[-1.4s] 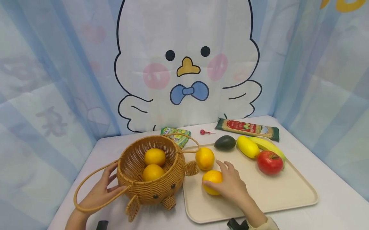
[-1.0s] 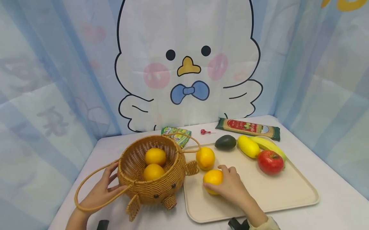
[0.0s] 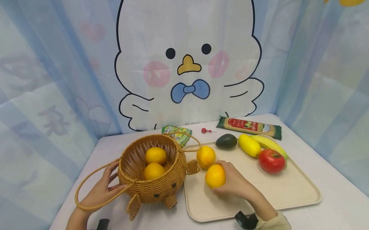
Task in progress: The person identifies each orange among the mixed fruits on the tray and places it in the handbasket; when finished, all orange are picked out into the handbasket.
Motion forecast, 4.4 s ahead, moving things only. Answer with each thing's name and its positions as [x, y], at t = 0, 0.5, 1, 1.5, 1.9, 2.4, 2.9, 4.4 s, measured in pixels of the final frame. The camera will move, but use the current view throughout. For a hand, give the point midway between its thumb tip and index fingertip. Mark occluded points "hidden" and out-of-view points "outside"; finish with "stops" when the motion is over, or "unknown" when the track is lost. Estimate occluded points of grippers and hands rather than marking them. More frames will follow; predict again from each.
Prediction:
orange: [216, 177] [224, 159] [222, 154] [220, 149] [218, 147] [217, 146] [214, 144] [197, 140]
right hand: [214, 174] [221, 158] [219, 153] [217, 150] [216, 147] [215, 147] [212, 145] [195, 140]

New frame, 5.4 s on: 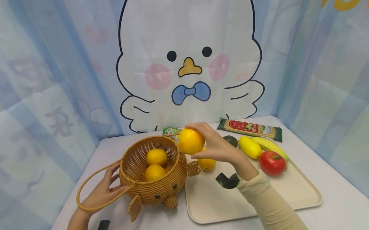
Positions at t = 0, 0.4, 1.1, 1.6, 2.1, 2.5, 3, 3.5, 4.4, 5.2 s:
orange: [191, 141] [188, 141] [178, 142] [167, 146] [164, 149] [163, 150] [162, 149] [160, 150] [162, 155] [165, 161]
right hand: [189, 141] [186, 142] [175, 142] [165, 146] [163, 149] [161, 150] [161, 149] [159, 150] [157, 154] [163, 159]

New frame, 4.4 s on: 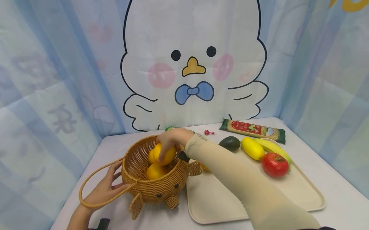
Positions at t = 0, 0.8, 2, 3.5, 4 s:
orange: [164, 154] [168, 160] [169, 165] [168, 169] [172, 167]
right hand: [160, 153] [165, 159] [171, 163] [167, 165] [161, 160]

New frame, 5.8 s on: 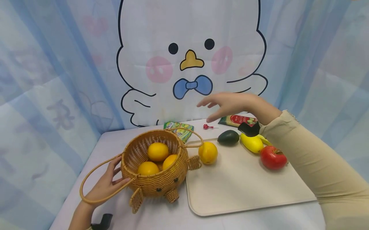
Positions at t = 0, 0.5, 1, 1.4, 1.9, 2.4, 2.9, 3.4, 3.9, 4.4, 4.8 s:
right hand: [203, 115] [212, 111] [212, 117] [213, 120] [212, 123] [211, 127] [211, 131] [210, 138] [209, 144] [208, 146] [207, 149]

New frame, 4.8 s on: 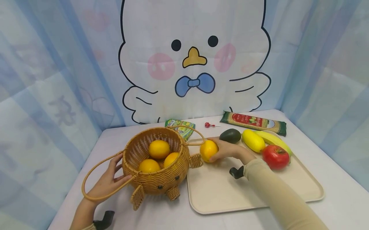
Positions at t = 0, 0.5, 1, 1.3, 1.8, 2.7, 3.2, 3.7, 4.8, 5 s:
orange: [209, 151] [209, 151] [210, 149] [213, 144] [216, 135] [216, 133] [215, 131] [211, 129] [206, 126] [204, 125]
right hand: [209, 148] [209, 149] [210, 147] [212, 142] [215, 134] [216, 132] [214, 130] [210, 127] [206, 124] [203, 124]

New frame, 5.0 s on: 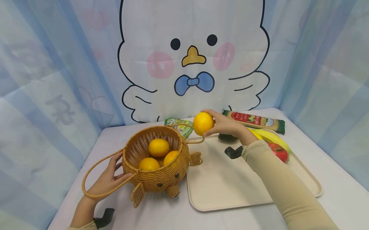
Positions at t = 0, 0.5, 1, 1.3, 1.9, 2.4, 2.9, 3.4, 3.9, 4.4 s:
orange: [204, 124] [200, 123] [198, 123] [198, 122] [189, 123] [180, 124] [176, 124] [169, 126] [162, 127] [158, 129]
right hand: [202, 123] [199, 122] [198, 122] [197, 121] [188, 122] [181, 123] [175, 123] [169, 124] [161, 126] [158, 127]

